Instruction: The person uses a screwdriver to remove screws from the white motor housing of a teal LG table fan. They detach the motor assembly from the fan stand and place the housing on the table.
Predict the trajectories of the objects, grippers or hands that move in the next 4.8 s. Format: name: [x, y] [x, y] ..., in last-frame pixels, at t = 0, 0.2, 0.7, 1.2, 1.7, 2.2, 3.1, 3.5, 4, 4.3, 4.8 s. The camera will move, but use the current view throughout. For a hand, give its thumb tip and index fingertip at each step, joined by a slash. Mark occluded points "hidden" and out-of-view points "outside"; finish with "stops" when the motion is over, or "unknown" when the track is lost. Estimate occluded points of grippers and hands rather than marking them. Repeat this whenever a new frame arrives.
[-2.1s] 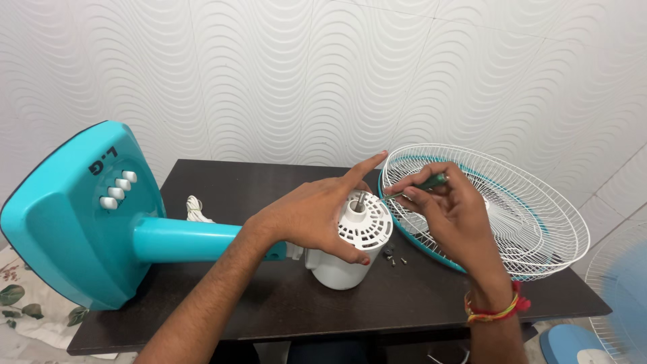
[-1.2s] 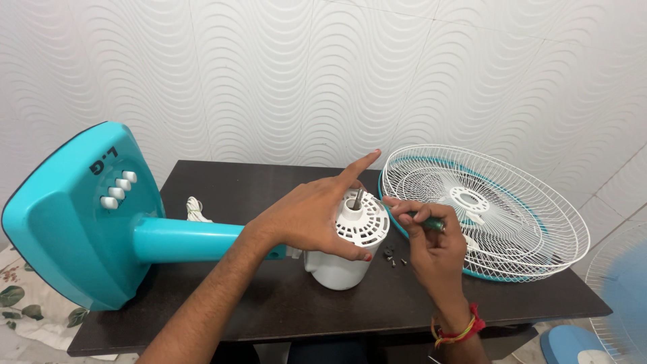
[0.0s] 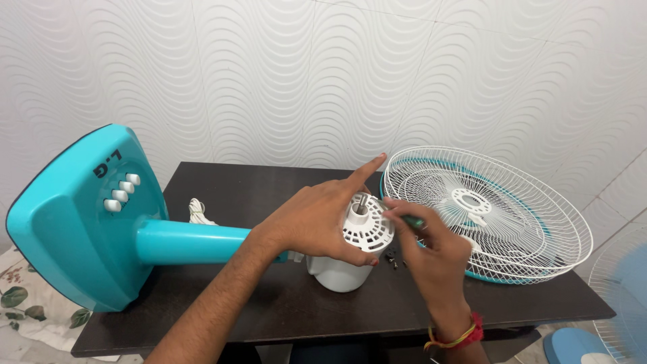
green-handled screwdriver: [406, 218] [404, 222] [412, 206] [428, 219] [372, 248] [375, 246] [402, 246] [399, 248] [400, 239] [399, 235] [403, 242]
left hand: [371, 264]/[379, 153] [373, 263]/[379, 154] [380, 267]/[379, 148] [333, 196]/[321, 208] [327, 257]/[313, 207] [329, 256]/[313, 209] [335, 250]/[316, 204] [336, 248]/[317, 203] [333, 244]/[316, 196] [330, 238]/[315, 194] [340, 248]/[318, 187]
right hand: [392, 218]/[394, 205] [387, 218]/[392, 206] [412, 201]/[418, 196] [431, 211]/[439, 204] [363, 254]/[371, 235] [370, 248]/[377, 233] [364, 263]/[393, 210] [358, 263]/[377, 212] [361, 261]/[386, 198] [362, 257]/[381, 194] [364, 261]/[382, 204]

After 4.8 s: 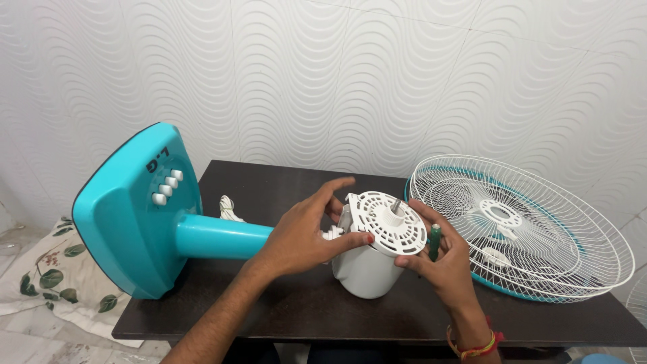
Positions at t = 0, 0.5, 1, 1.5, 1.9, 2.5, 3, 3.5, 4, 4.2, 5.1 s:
green-handled screwdriver: [434, 243] [429, 242] [429, 253] [428, 252] [427, 252] [433, 251] [439, 290] [418, 289] [409, 284] [408, 284] [420, 283]
left hand: [371, 245]/[349, 184] [393, 266]/[379, 185] [397, 265]/[382, 202] [401, 264]/[378, 204] [401, 265]/[377, 207] [399, 266]/[376, 207] [399, 270]/[381, 205] [396, 268]/[380, 207] [393, 266]/[377, 210] stops
right hand: [393, 260]/[412, 204] [395, 256]/[407, 205] [398, 263]/[411, 216] [393, 257]/[408, 210] [394, 253]/[408, 209] [438, 252]/[427, 243] [462, 304]/[467, 296] [428, 309]/[415, 291] [415, 302]/[405, 285] [412, 299]/[401, 284] [427, 297]/[423, 283]

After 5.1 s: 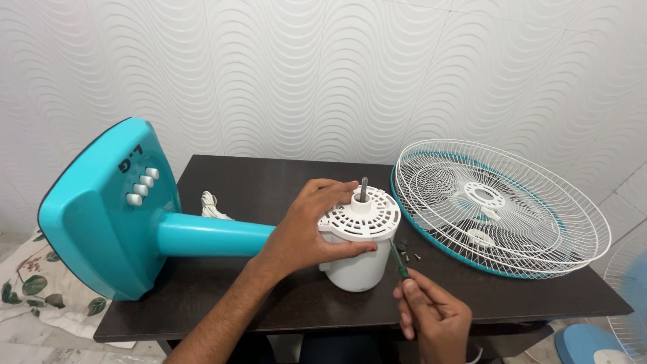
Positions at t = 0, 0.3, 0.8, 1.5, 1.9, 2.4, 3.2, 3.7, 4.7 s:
green-handled screwdriver: [402, 270] [420, 270] [469, 226] [439, 199] [434, 198] [435, 202] [395, 192] [392, 194] [422, 179]
left hand: [371, 255]/[356, 197] [370, 250]/[356, 195] [369, 260]/[359, 191] [368, 263]/[360, 193] [369, 263]/[360, 193] [367, 266]/[364, 196] [363, 268]/[367, 197] [362, 268]/[366, 192] [365, 269]/[367, 179]
right hand: [409, 283]/[406, 270] [433, 284]/[426, 270] [477, 230]/[471, 214] [449, 202]/[464, 150] [443, 203]/[443, 162] [440, 204]/[445, 174] [392, 193]/[381, 162] [390, 192]/[377, 164] [427, 182]/[432, 149]

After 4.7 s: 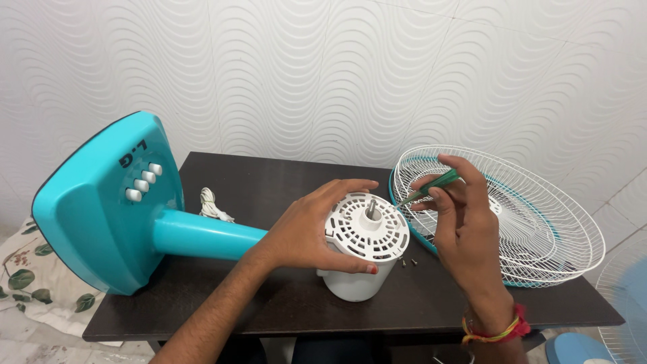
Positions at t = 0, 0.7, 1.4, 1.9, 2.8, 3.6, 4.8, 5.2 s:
green-handled screwdriver: [430, 187] [433, 190] [433, 232] [442, 218] [440, 194] [432, 212] hidden [379, 240]
left hand: [371, 276]/[374, 185] [372, 277]/[374, 188] [370, 274]/[373, 193] [373, 280]/[376, 193] [376, 179]/[365, 193] [380, 190]/[380, 188] [391, 183]/[363, 203] [393, 184]/[363, 209]
right hand: [435, 191]/[442, 157] [429, 191]/[441, 157] [430, 237]/[438, 223] [447, 218]/[466, 201] [438, 190]/[437, 179] [445, 208]/[435, 205] [388, 236]/[369, 235] [387, 240]/[374, 233]

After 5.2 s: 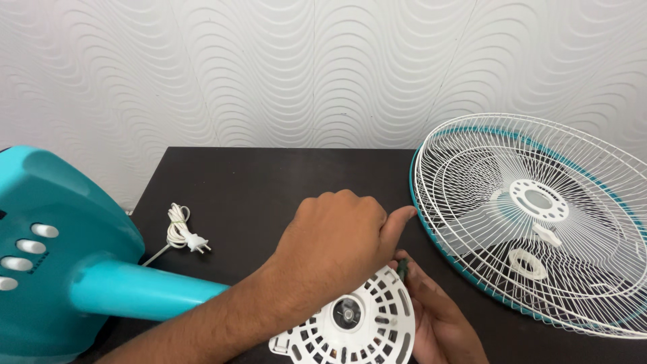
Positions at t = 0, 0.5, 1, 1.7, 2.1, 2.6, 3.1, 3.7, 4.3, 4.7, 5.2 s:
green-handled screwdriver: [402, 270] [409, 277] [453, 265] [432, 313] [413, 345] [415, 344] [412, 343] [421, 334] [421, 334] [422, 322] [424, 335]
white fan motor housing with vented cover: [349, 324] [348, 322] [350, 322] [354, 328] [348, 320] [348, 318] [345, 314] [370, 321] [370, 325] [373, 316] [374, 322]
left hand: [414, 214]/[366, 251] [414, 214]/[363, 250] [423, 219]/[365, 250] [452, 276]/[377, 272] [453, 259]/[391, 279] [451, 248]/[390, 279] [452, 243]/[384, 272] outside/[446, 240] outside/[405, 285] outside/[399, 282] outside/[413, 288]
right hand: [414, 271]/[396, 259] [420, 283]/[408, 269] [473, 274]/[479, 243] [418, 346]/[437, 278] outside/[379, 283] outside/[378, 282] outside/[375, 287] [352, 363]/[383, 285] [350, 359]/[380, 287] [352, 348]/[383, 282] [347, 356]/[379, 290]

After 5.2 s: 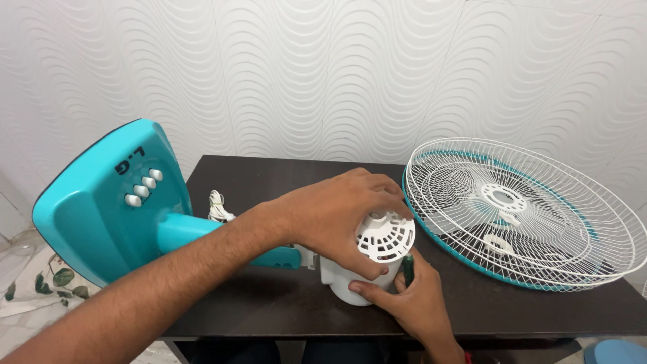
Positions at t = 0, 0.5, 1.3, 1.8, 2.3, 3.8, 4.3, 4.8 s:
green-handled screwdriver: [408, 270] [407, 269] [406, 272] [421, 272] [457, 294] [402, 284] [408, 282] [393, 277]
left hand: [371, 271]/[401, 220] [385, 272]/[406, 184] [386, 272]/[415, 210] [387, 272]/[412, 207] [383, 276]/[411, 204] [383, 272]/[408, 217] [383, 274]/[407, 219] [383, 268]/[404, 214]
right hand: [354, 285]/[376, 245] [356, 286]/[374, 245] [355, 289]/[379, 258] [384, 275]/[405, 247] [490, 293]/[474, 285] [403, 303]/[405, 286] [409, 297]/[414, 278] [388, 288]/[391, 272]

